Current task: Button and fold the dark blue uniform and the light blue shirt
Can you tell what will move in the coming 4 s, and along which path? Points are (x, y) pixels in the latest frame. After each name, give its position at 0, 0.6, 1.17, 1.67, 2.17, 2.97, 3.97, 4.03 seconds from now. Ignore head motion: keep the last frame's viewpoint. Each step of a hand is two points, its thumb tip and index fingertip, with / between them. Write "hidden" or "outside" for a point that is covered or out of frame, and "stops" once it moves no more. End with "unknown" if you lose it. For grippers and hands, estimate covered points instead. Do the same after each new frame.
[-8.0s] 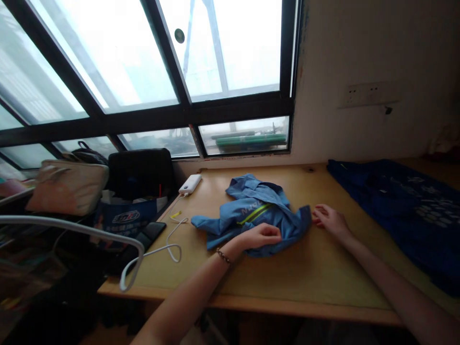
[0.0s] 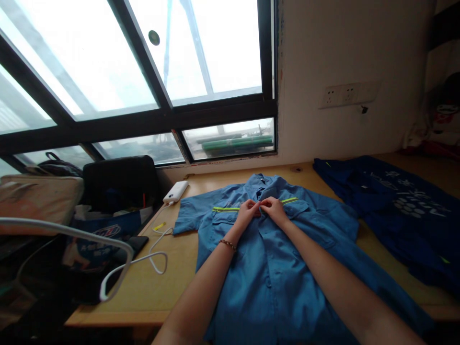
left hand: (262, 204)/(258, 208) (256, 208)/(253, 203) (258, 210)/(255, 201) (261, 207)/(258, 201) (258, 201)/(257, 192) unknown
right hand: (262, 206)/(261, 206) (257, 208)/(259, 205) (260, 203)/(263, 208) (262, 203)/(264, 205) (258, 223)/(261, 221) (266, 229)/(267, 229) (264, 218)/(269, 220) (264, 218)/(271, 221)

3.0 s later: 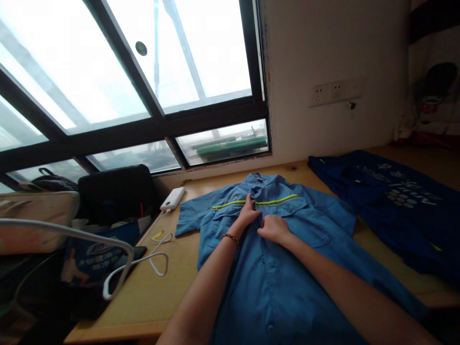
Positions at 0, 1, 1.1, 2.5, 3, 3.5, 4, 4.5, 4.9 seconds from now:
light blue shirt with neon stripe: (269, 251) (268, 249) (267, 249) (267, 248) (267, 248) (268, 248) (267, 248) (266, 232) (264, 233)
right hand: (262, 229)/(263, 230) (260, 219)/(265, 221) (260, 219)/(266, 221) (262, 226)/(264, 226) (258, 229)/(263, 227) (256, 218)/(264, 225) (261, 216)/(266, 226) (260, 202)/(262, 202) (259, 222)/(261, 220)

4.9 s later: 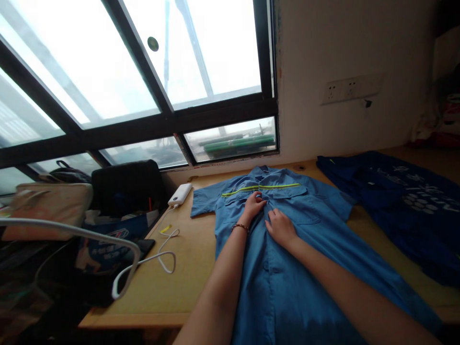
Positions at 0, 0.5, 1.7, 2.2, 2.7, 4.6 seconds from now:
light blue shirt with neon stripe: (272, 232) (272, 231) (271, 232) (271, 232) (279, 231) (276, 224)
left hand: (268, 202)/(264, 195) (266, 201)/(263, 195) (262, 206)/(262, 207) (263, 204)/(262, 205) (274, 224)/(273, 225) unknown
right hand: (267, 221)/(269, 219) (264, 222)/(271, 224) (265, 226)/(268, 228) (264, 230)/(268, 233) (285, 207)/(287, 208) (277, 214)/(279, 214)

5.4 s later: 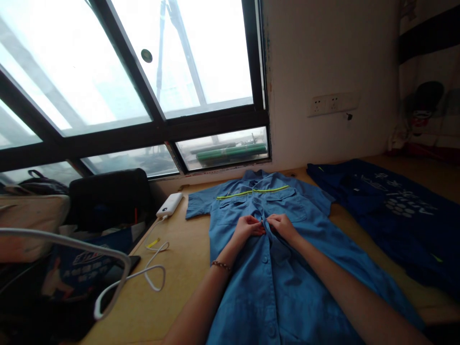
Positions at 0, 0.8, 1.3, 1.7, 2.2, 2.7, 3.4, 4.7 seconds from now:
left hand: (265, 224)/(259, 223) (265, 224)/(260, 225) (258, 227)/(255, 221) (260, 225)/(257, 218) (266, 228)/(262, 219) (263, 220)/(261, 212) (269, 225)/(264, 213) (271, 239)/(270, 238)
right hand: (267, 220)/(266, 226) (265, 226)/(266, 227) (261, 228)/(263, 227) (260, 226)/(266, 228) (265, 219)/(271, 230) (259, 238)/(263, 238) (267, 231)/(271, 236) (268, 224)/(272, 234)

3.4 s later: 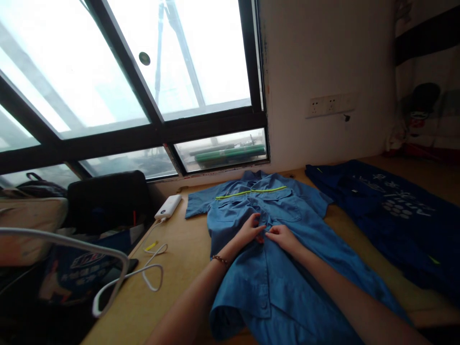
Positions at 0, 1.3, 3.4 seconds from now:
left hand: (267, 228)/(262, 216) (268, 243)/(267, 242) (266, 258)/(262, 252)

